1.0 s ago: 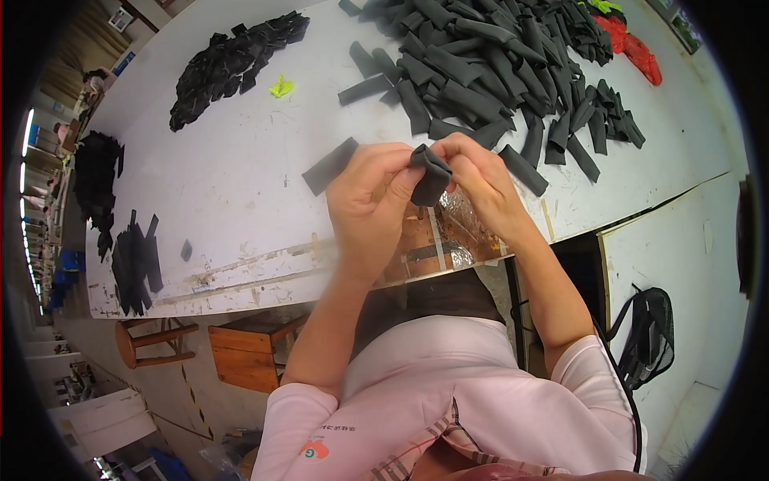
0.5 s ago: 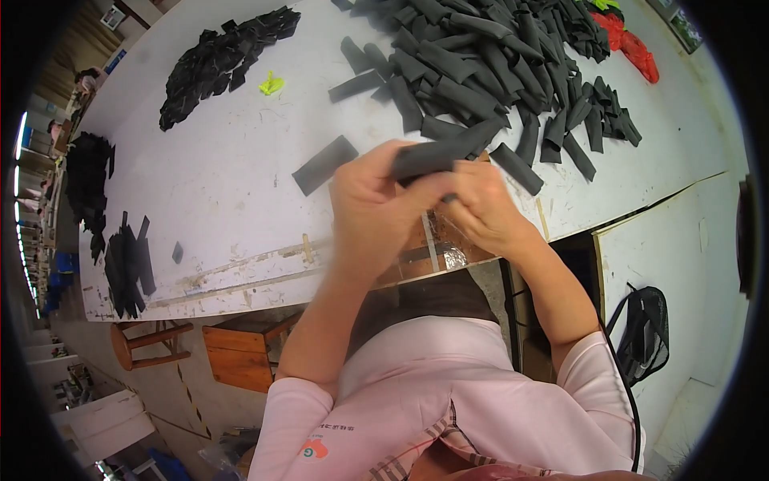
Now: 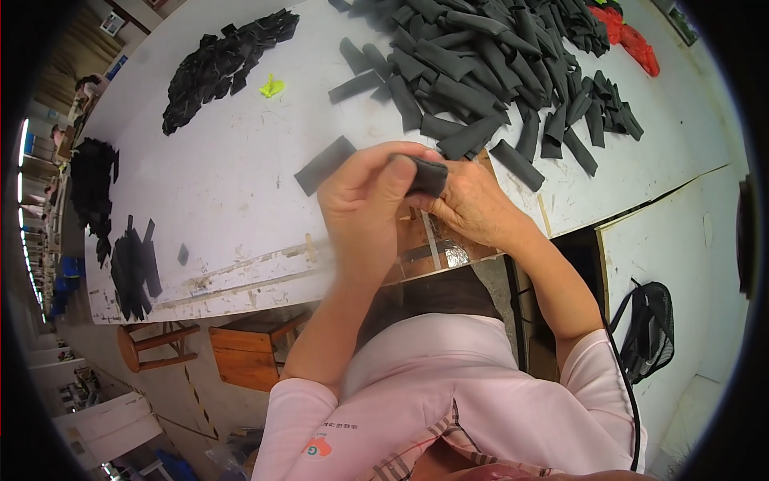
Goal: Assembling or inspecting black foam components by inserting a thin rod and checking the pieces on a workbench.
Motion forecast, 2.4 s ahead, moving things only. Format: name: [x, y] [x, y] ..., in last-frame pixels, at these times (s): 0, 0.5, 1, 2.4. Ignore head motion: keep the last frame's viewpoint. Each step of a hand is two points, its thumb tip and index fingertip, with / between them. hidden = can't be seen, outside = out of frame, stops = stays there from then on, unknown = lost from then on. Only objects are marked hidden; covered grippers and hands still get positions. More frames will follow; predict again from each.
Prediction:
dark gray foam sleeve: [423, 176] [396, 183] [436, 154] hidden
dark gray foam sleeve: [324, 165] [324, 165] [328, 162] [410, 244]
left hand: [396, 165]/[412, 150] [356, 174]/[372, 165] [324, 164]/[314, 152] [396, 242]/[397, 245]
right hand: [416, 196]/[427, 193] [403, 211]/[411, 199] [458, 145]/[446, 164] [438, 249]/[438, 245]

